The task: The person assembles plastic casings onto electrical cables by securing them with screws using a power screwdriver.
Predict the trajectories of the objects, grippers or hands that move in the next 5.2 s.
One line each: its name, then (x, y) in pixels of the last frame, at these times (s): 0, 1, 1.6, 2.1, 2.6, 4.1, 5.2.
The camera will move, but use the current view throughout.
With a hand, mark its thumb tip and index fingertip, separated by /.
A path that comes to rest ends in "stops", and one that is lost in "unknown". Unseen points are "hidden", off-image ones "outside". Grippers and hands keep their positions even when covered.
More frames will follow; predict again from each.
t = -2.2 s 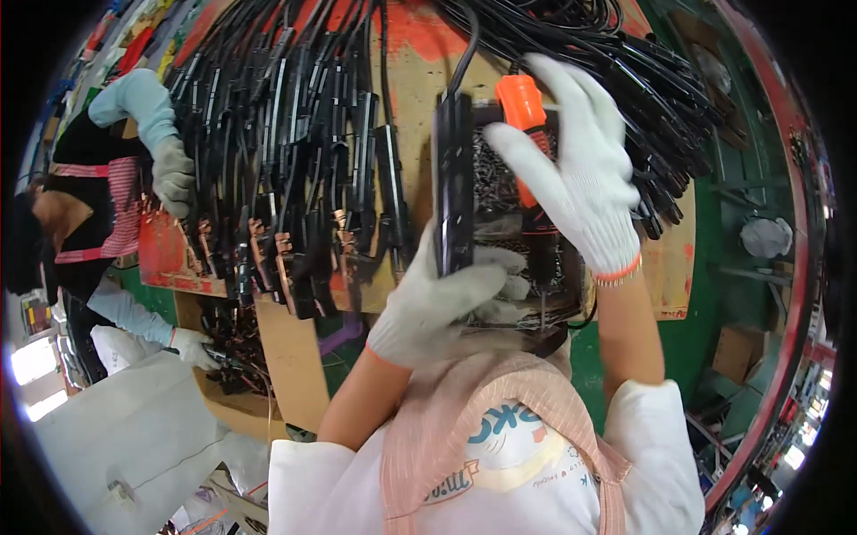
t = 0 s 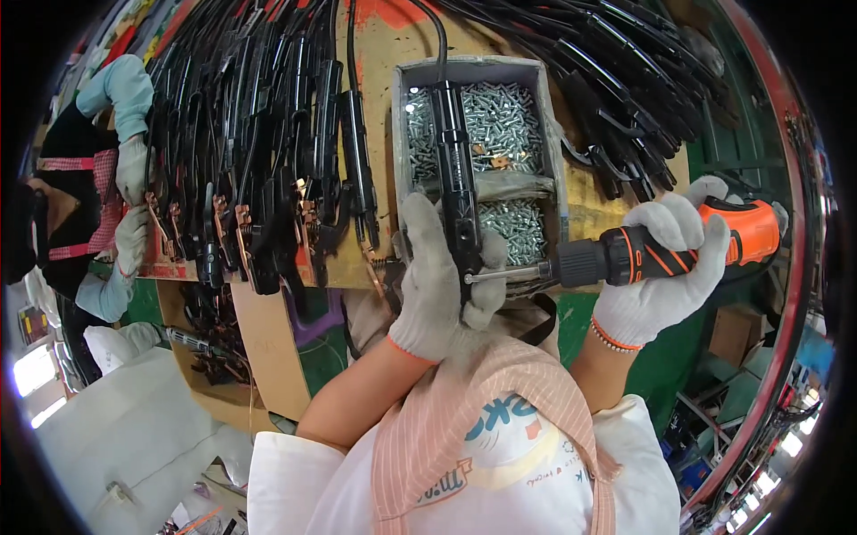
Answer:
orange and black power screwdriver: (669, 249) (684, 257) (698, 336) (697, 347) (719, 186) (700, 225) (708, 246)
black plastic clamp casing on cable: (454, 174) (456, 174) (461, 170) (461, 167) (456, 174) (462, 167) (481, 171)
left hand: (407, 195)/(474, 225) (498, 234)/(475, 213) (436, 207)/(498, 252) (442, 220)/(490, 223) (493, 253)/(475, 223) (500, 250)/(465, 204) (511, 258)/(478, 210)
right hand: (724, 226)/(722, 190) (729, 249)/(755, 206) (722, 335)/(787, 276) (676, 321)/(738, 297) (699, 153)/(740, 112) (744, 203)/(772, 143) (706, 310)/(817, 197)

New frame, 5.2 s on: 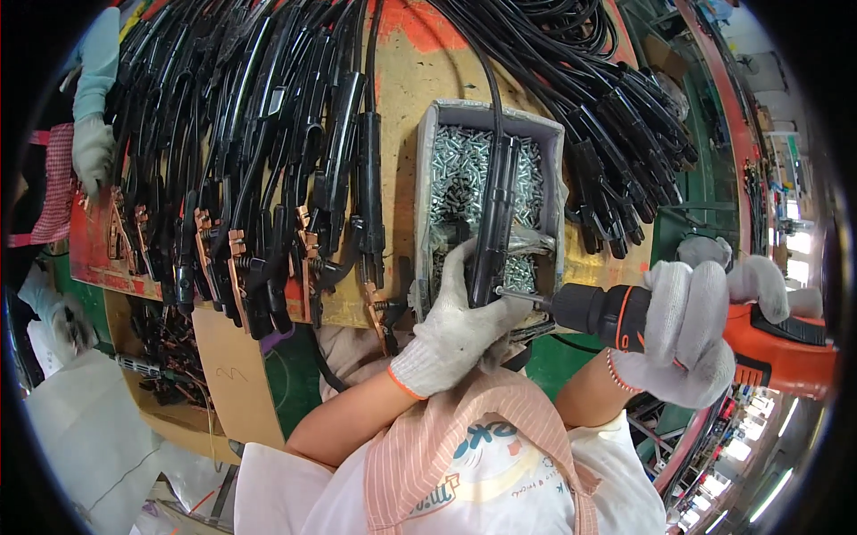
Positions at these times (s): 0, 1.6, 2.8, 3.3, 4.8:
orange and black power screwdriver: (703, 332) (728, 379) hidden hidden hidden
black plastic clamp casing on cable: (494, 221) (673, 154) hidden hidden hidden
black plastic clamp casing on cable: (371, 191) (371, 191) (374, 204) (437, 172) (443, 212)
left hand: (519, 309)/(480, 256) (688, 233)/(706, 206) (392, 309)/(366, 317) (405, 273)/(391, 208) (420, 179)/(420, 110)
right hand: (705, 378)/(780, 323) (751, 378)/(767, 351) (432, 174)/(466, 88) (439, 22)/(426, 44) (486, 49)/(470, 75)

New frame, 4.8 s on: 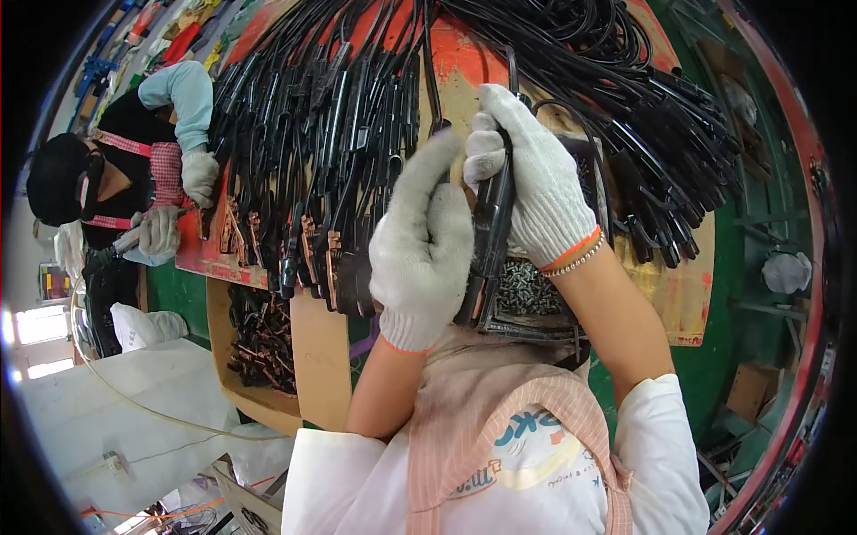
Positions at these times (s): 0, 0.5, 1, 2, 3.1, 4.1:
orange and black power screwdriver: hidden hidden (547, 211) (700, 307) (687, 299) (652, 299)
black plastic clamp casing on cable: (493, 221) (520, 194) (505, 237) (450, 234) (457, 230) (462, 238)
left hand: (450, 189)/(441, 142) (536, 277)/(495, 205) (530, 321)/(518, 278) (459, 318)/(468, 268) (480, 317)/(473, 267) (431, 253)/(491, 279)
right hand: (494, 86)/(487, 109) (516, 122)/(533, 94) (590, 228)/(606, 198) (756, 323)/(776, 250) (670, 270)/(697, 262) (694, 276)/(719, 245)

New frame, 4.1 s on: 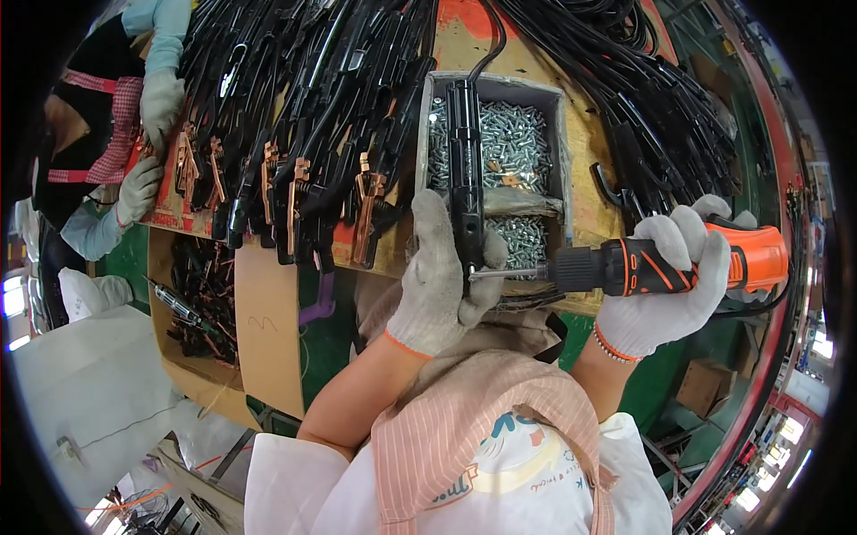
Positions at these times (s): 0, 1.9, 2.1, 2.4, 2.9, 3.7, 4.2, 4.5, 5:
orange and black power screwdriver: (676, 263) (715, 281) (725, 225) (694, 141) (676, 132) (712, 209) (701, 236) (714, 290) (685, 209)
black plastic clamp casing on cable: (466, 174) (489, 155) (495, 129) (497, 140) (497, 133) (488, 152) (488, 158) (495, 162) (487, 161)
left hand: (419, 193)/(482, 232) (438, 191)/(502, 206) (523, 263)/(522, 215) (513, 253)/(478, 222) (517, 273)/(481, 228) (519, 268)/(489, 211) (521, 257)/(493, 210) (526, 258)/(483, 210) (528, 259)/(488, 210)
right hand: (722, 243)/(741, 219) (707, 278)/(776, 225) (745, 269)/(805, 186) (732, 170)/(745, 135) (686, 138)/(703, 119) (765, 213)/(780, 182) (721, 226)/(772, 201) (706, 260)/(765, 249) (684, 246)/(736, 166)

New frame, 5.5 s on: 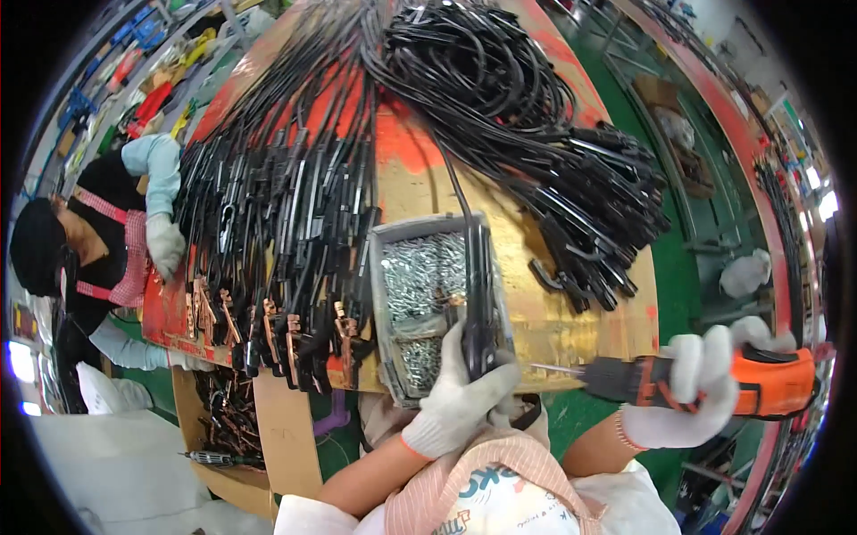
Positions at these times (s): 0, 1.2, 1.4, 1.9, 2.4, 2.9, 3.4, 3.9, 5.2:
orange and black power screwdriver: (703, 381) (405, 265) (409, 283) (409, 283) (436, 273) (457, 265) (475, 259) (571, 350) (581, 324)
black plastic clamp casing on cable: (479, 297) hidden hidden hidden (520, 290) stops
black plastic clamp casing on cable: (362, 274) (358, 277) (353, 263) (389, 249) (398, 271) (403, 259) (377, 297) (385, 291) (416, 297)
left hand: (513, 374)/(472, 330) (354, 345)/(348, 349) (348, 331)/(338, 333) (342, 288)/(341, 255) (336, 249)/(324, 213) (437, 297)/(392, 248) (402, 356)/(398, 326) (399, 355)/(397, 318) (364, 314)/(427, 330)
right hand: (684, 390)/(770, 346) (435, 270)/(451, 203) (417, 236)/(441, 186) (328, 155)/(324, 167) (376, 162)/(377, 184) (357, 188)/(393, 154) (462, 282)/(476, 242) (536, 373)/(601, 276) (606, 297)/(618, 243)

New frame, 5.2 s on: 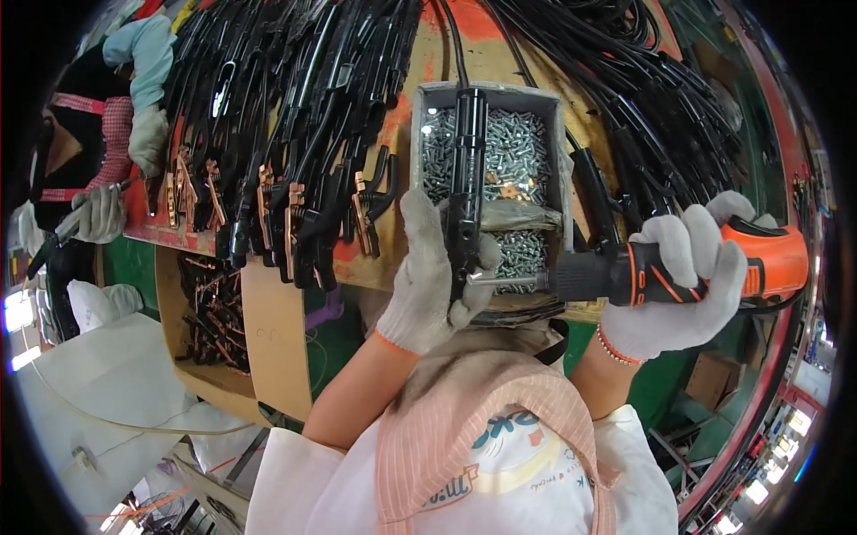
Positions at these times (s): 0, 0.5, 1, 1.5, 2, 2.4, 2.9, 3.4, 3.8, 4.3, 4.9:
orange and black power screwdriver: (683, 272) (682, 287) (680, 285) (674, 279) (681, 277) (683, 287) (694, 338) (693, 341) (690, 322) (732, 232) (685, 142)
black plastic clamp casing on cable: (466, 181) (468, 182) (469, 182) (472, 178) (471, 173) (473, 174) (483, 175) (480, 170) (480, 170) (484, 178) (471, 186)
left hand: (404, 190)/(478, 224) (408, 193)/(484, 220) (416, 191)/(484, 221) (422, 192)/(486, 231) (497, 235)/(489, 229) (454, 202)/(492, 253) (456, 200)/(506, 252) (459, 206)/(502, 234) (451, 198)/(499, 231) (500, 251)/(471, 205) (441, 225)/(481, 257)
right hand: (723, 254)/(744, 200) (718, 264)/(746, 221) (719, 268)/(743, 229) (707, 263)/(750, 219) (728, 261)/(743, 212) (718, 267)/(751, 218) (687, 337)/(767, 293) (664, 321)/(689, 294) (649, 279)/(733, 250) (730, 214)/(778, 153) (664, 106)/(690, 89)

